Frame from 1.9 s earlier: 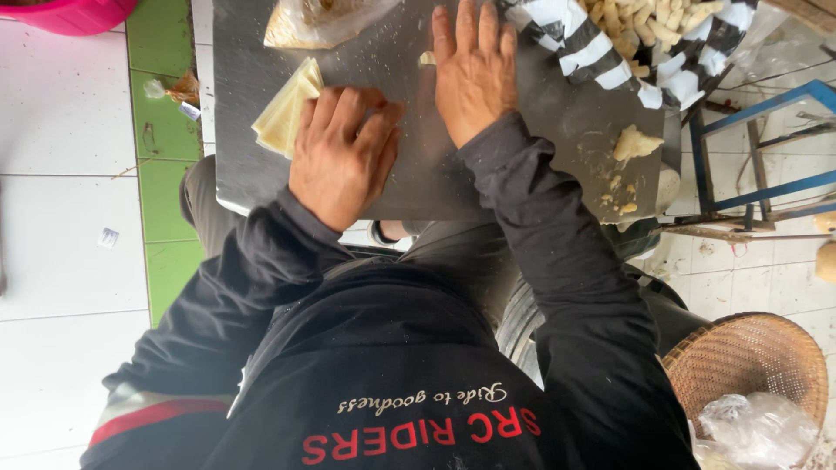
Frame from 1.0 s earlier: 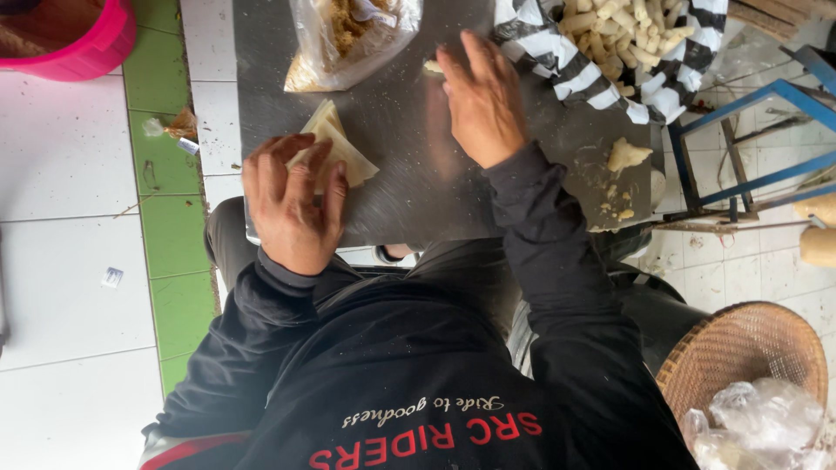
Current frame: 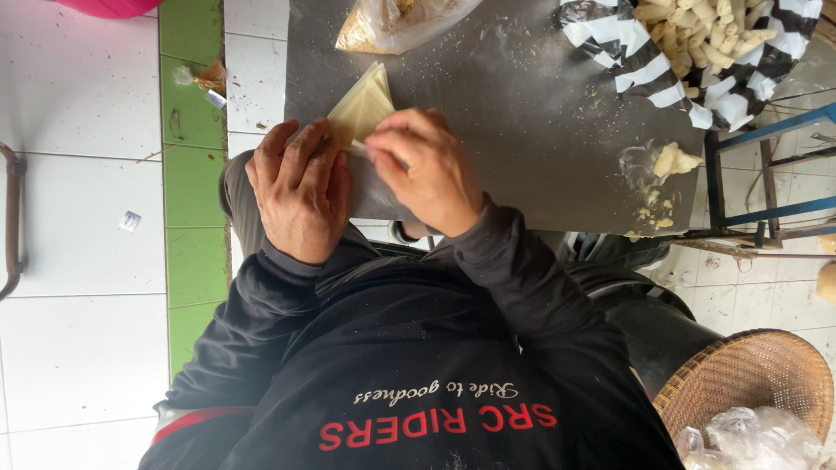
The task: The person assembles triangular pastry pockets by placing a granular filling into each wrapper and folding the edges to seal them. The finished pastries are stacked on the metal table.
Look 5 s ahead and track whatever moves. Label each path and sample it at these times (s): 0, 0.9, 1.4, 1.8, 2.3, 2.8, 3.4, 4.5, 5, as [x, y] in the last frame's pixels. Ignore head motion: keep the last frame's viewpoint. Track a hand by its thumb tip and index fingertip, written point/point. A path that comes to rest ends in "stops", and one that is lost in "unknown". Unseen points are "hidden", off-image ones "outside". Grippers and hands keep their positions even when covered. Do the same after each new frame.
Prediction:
triangular pastry wrapper: [366, 112] [490, 54] [482, 71] [478, 75] [478, 75] [478, 75] [478, 75] hidden hidden
triangular pastry wrapper: hidden [368, 120] [368, 120] [368, 120] [359, 112] [359, 112] [524, 68] [485, 75] [477, 85]
left hand: [338, 156]/[335, 130] [350, 160]/[336, 136] [351, 163]/[333, 134] [338, 165]/[319, 145] [345, 169]/[336, 145] [355, 169]/[339, 139] [370, 178]/[351, 138] [373, 176]/[353, 140] [368, 176]/[337, 137]
right hand: [371, 154]/[371, 143] [481, 94]/[479, 81] [482, 108]/[495, 61] [375, 173]/[376, 141] [365, 152]/[369, 138] [368, 144]/[370, 133] [559, 77]/[554, 62] [485, 115]/[485, 99] [469, 123]/[490, 80]

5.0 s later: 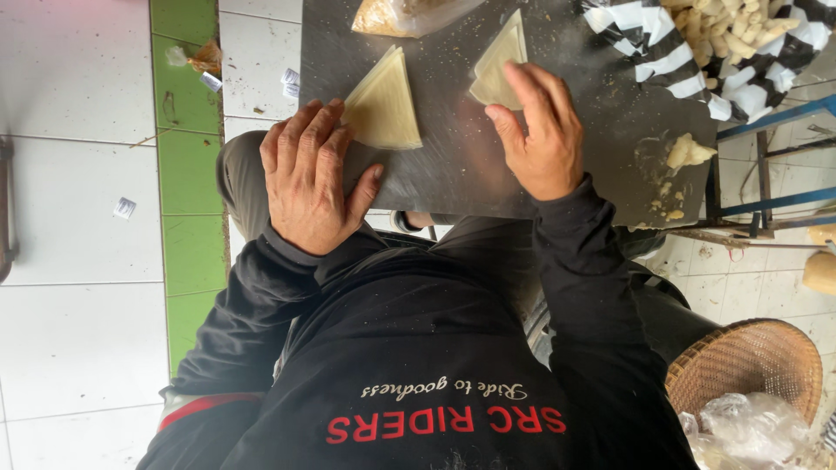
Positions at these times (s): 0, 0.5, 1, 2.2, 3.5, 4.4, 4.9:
triangular pastry wrapper: [384, 108] [376, 99] [418, 86] [500, 71] [497, 88] [497, 88] hidden
triangular pastry wrapper: hidden hidden [381, 107] [381, 107] [385, 96] [541, 51] [494, 88]
left hand: [378, 163]/[347, 121] [370, 163]/[340, 130] [381, 167]/[358, 132] [387, 170]/[366, 132] [385, 171]/[353, 127] [391, 172]/[370, 125] [387, 170]/[369, 126]
right hand: [481, 109]/[505, 65] [385, 137]/[384, 122] [442, 86]/[435, 80] [505, 111]/[507, 98] [395, 120]/[392, 101] [563, 53]/[553, 46] [501, 110]/[503, 85]

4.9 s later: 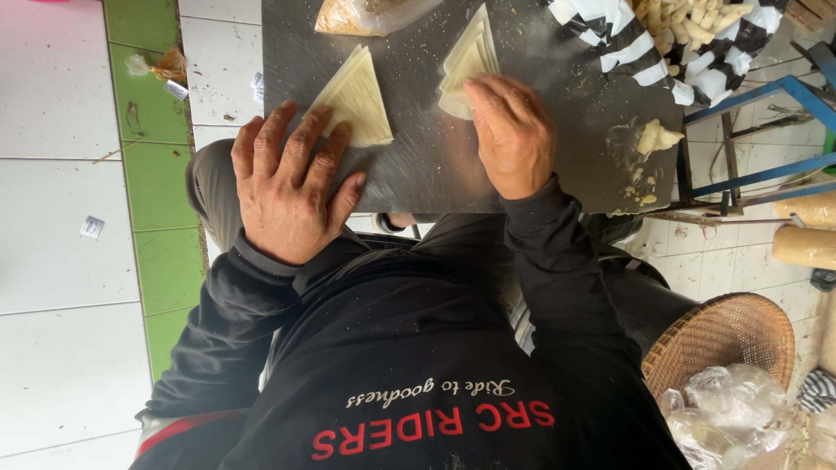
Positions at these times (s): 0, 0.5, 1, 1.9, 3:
triangular pastry wrapper: [357, 103] [357, 103] [357, 103] [357, 103] [401, 70]
right hand: [472, 105]/[473, 80] [464, 113]/[473, 86] [463, 119]/[468, 98] [417, 143]/[435, 104] [415, 92]/[409, 79]

